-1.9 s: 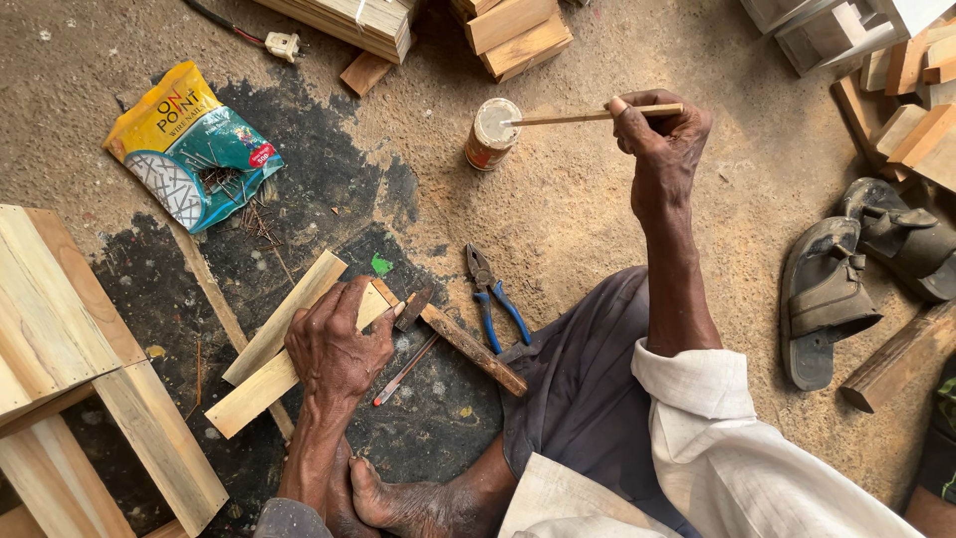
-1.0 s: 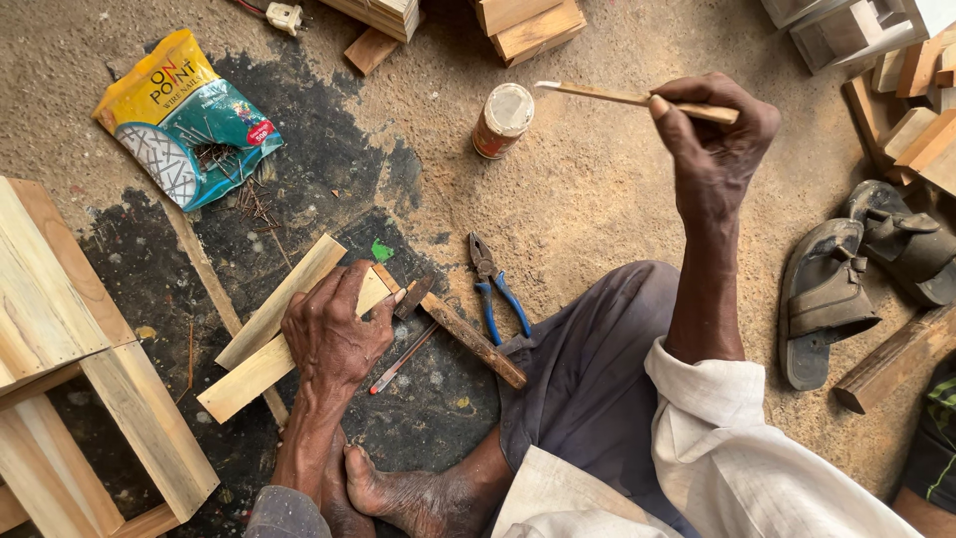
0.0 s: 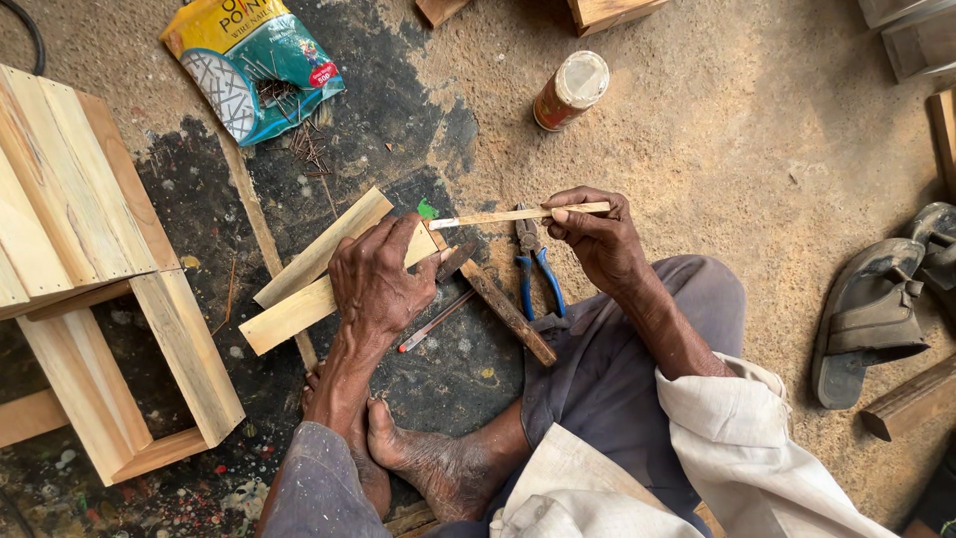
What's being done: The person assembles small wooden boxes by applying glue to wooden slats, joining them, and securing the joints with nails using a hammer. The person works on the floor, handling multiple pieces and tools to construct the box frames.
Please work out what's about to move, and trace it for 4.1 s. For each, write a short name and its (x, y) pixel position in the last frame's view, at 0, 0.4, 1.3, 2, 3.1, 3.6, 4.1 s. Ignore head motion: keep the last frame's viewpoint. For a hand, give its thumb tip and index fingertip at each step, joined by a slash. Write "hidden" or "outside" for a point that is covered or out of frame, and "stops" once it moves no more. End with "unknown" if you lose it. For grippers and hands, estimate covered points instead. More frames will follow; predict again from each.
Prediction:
thin wooden glue stick: (520, 215) (522, 214) (522, 223) (527, 230) (516, 221) (525, 236) (534, 224)
right hand: (561, 213)/(552, 204) (565, 213)/(555, 205) (565, 222)/(555, 214) (561, 234)/(557, 226) (552, 226)/(546, 217) (559, 239)/(550, 228) (580, 222)/(578, 226)

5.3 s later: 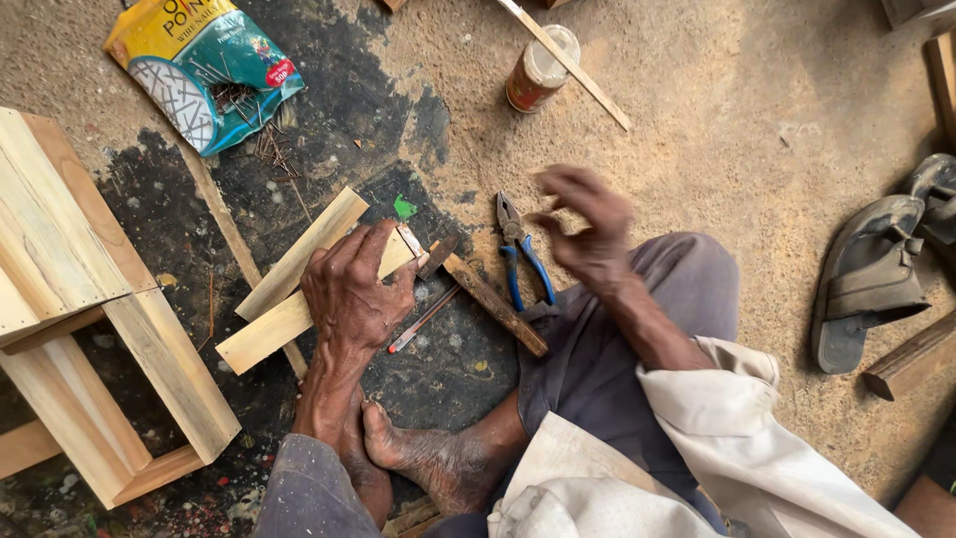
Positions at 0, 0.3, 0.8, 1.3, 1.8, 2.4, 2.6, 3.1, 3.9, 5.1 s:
wooden-handled hammer: (488, 299) (488, 299) (488, 299) (488, 299) (488, 299) (488, 299) (488, 299) (488, 299) hidden (499, 247)
pale wooden slat with attached end piece: (317, 302) (317, 301) (322, 300) (327, 297) (328, 302) (337, 302) (339, 300) (334, 300) (327, 301) (319, 306)
right hand: (523, 214)/(533, 175) (419, 266)/(392, 219) (411, 250)/(392, 219) (405, 252)/(388, 222) (409, 255)/(391, 227) (427, 254)/(402, 225) (428, 253)/(403, 225) (429, 251)/(401, 229) (427, 290)/(411, 228) (509, 290)/(521, 231)

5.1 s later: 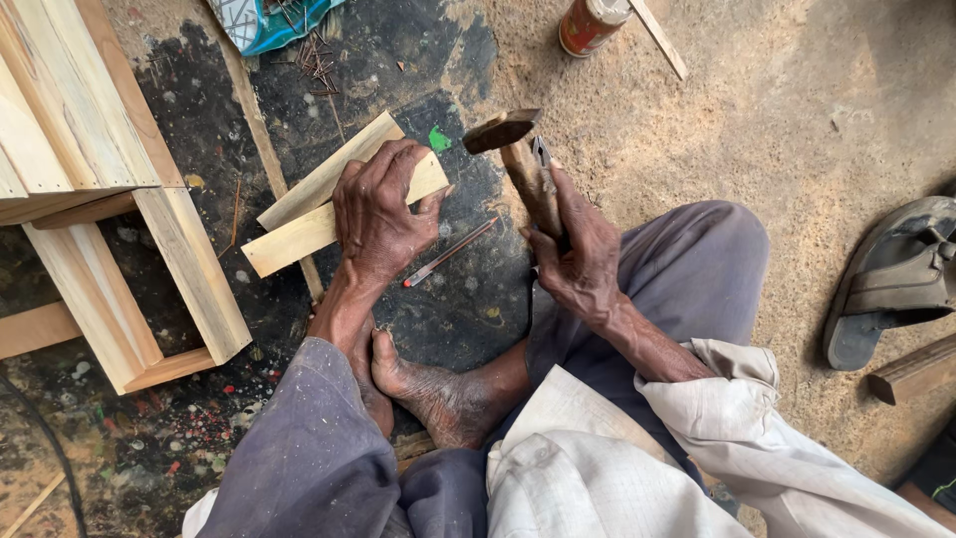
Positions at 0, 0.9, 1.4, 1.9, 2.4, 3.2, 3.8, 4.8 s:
wooden-handled hammer: (530, 182) (501, 182) (499, 184) (502, 187) (507, 187) (497, 185) (560, 151) (613, 172)
pale wooden slat with attached end piece: (345, 215) (346, 220) (348, 223) (347, 221) (347, 218) (344, 216) (340, 214) (374, 249)
left hand: (440, 189)/(425, 150) (439, 192)/(422, 154) (440, 193)/(421, 155) (432, 196)/(422, 156) (434, 190)/(416, 144) (436, 188)/(420, 130) (436, 199)/(401, 117) (276, 261)/(264, 231)
right hand: (535, 226)/(558, 162) (536, 223)/(524, 189) (537, 231)/(515, 185) (545, 220)/(530, 183) (539, 218)/(524, 187) (532, 226)/(513, 189) (569, 196)/(583, 144) (457, 187)/(447, 161)

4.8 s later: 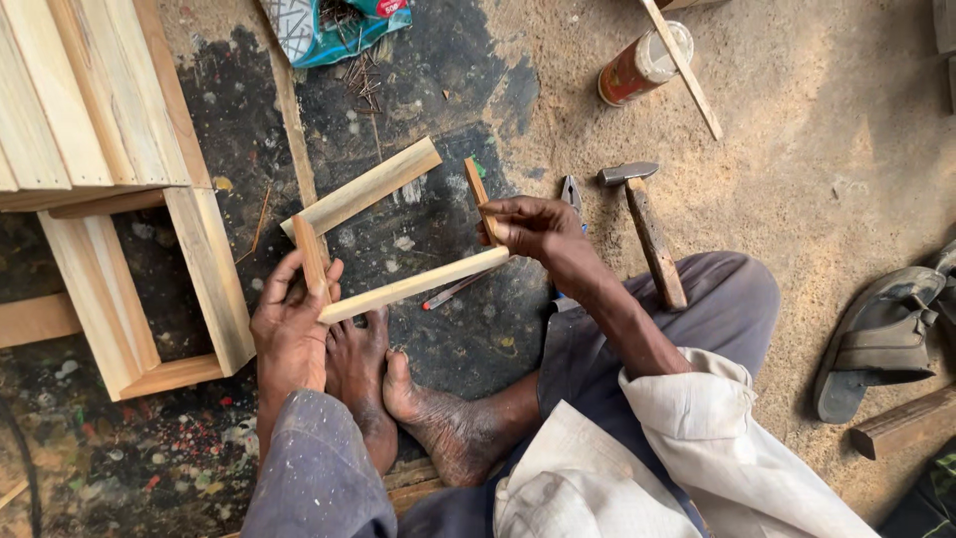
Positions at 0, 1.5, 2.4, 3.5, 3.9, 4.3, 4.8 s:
wooden-handled hammer: (650, 232) (639, 240) (541, 276) (534, 301) (499, 309) (492, 312) (377, 313)
pale wooden slat with attached end piece: (414, 284) (404, 244) (399, 240) (412, 230) stops
small brown wooden end block: (481, 200) (492, 213) (491, 211) (501, 204) (494, 199) stops
left hand: (313, 286)/(299, 253) (484, 233)/(472, 194) (477, 228)/(484, 200) (429, 280)/(425, 266) (342, 264)/(308, 232) (328, 256)/(311, 234) (329, 248)/(315, 230)
right hand: (497, 229)/(486, 202) (636, 241)/(657, 209) (529, 274)/(551, 238) (522, 305)/(534, 262) (490, 314)/(499, 269) (486, 321)/(498, 272) (399, 328)/(378, 289)

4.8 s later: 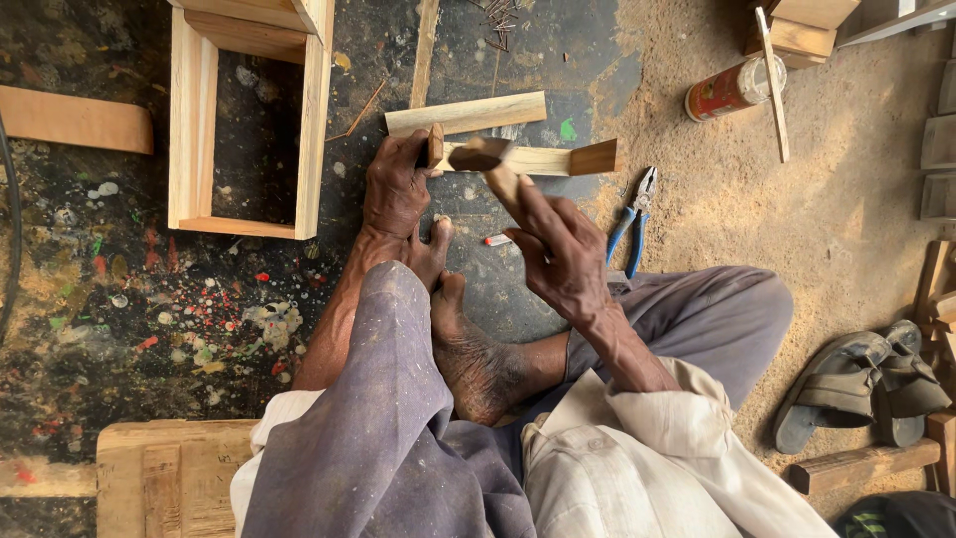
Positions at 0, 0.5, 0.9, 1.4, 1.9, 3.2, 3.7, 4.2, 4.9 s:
wooden-handled hammer: (515, 197) (494, 174) (568, 259) (544, 253) (547, 240) (539, 255) (544, 253) (552, 247) (545, 243)
pale wooden slat with attached end piece: (509, 158) (508, 162) (520, 155) (533, 136) stops
small brown wooden end block: (593, 157) (594, 162) (606, 154) (616, 144) stops
grey-streaked wooden slat: (466, 117) (466, 117) (466, 117) (466, 117) (483, 77) (512, 188) (504, 184) (518, 170) (518, 170)
left hand: (431, 154)/(431, 130) (433, 165)/(432, 132) (449, 156)/(447, 131) (420, 119)/(427, 104) (418, 85)/(441, 60) (451, 193)/(470, 174) (453, 191)/(463, 172) (412, 147)/(423, 139) (495, 15)/(499, 3)
right hand: (507, 230)/(526, 176) (502, 211)/(497, 162) (562, 286)/(569, 239) (544, 281)/(547, 236) (543, 262)/(541, 217) (541, 283)/(532, 236) (545, 278)/(535, 238) (554, 271)/(542, 230) (549, 264)/(538, 225)

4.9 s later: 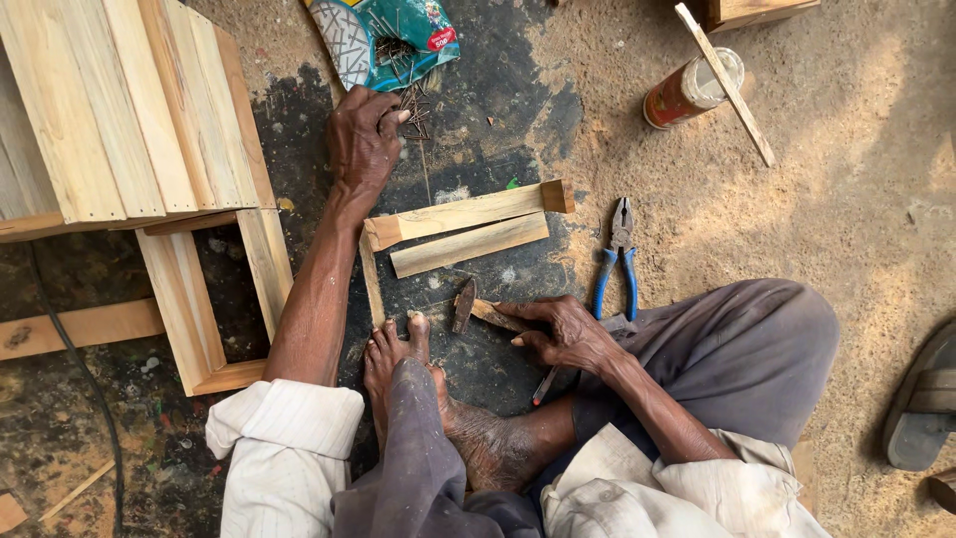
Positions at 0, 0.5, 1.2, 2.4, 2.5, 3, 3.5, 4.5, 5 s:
wooden-handled hammer: (511, 320) (509, 321) (510, 324) (511, 324) (510, 325) (522, 328) (572, 322) (620, 296) (621, 291)
left hand: (397, 110)/(397, 99) (396, 106)/(406, 97) (360, 131)/(377, 119) (358, 126)/(352, 109) (352, 131)/(348, 110) (469, 275)/(473, 259) (493, 283)/(495, 254) (538, 236)/(541, 227) (536, 239)/(545, 229)
right hand: (520, 341)/(499, 304) (518, 342)/(498, 302) (521, 343)/(498, 301) (524, 342)/(500, 300) (524, 344)/(501, 301) (537, 349)/(515, 308) (582, 346)/(570, 304) (613, 320)/(637, 269) (609, 315)/(644, 265)

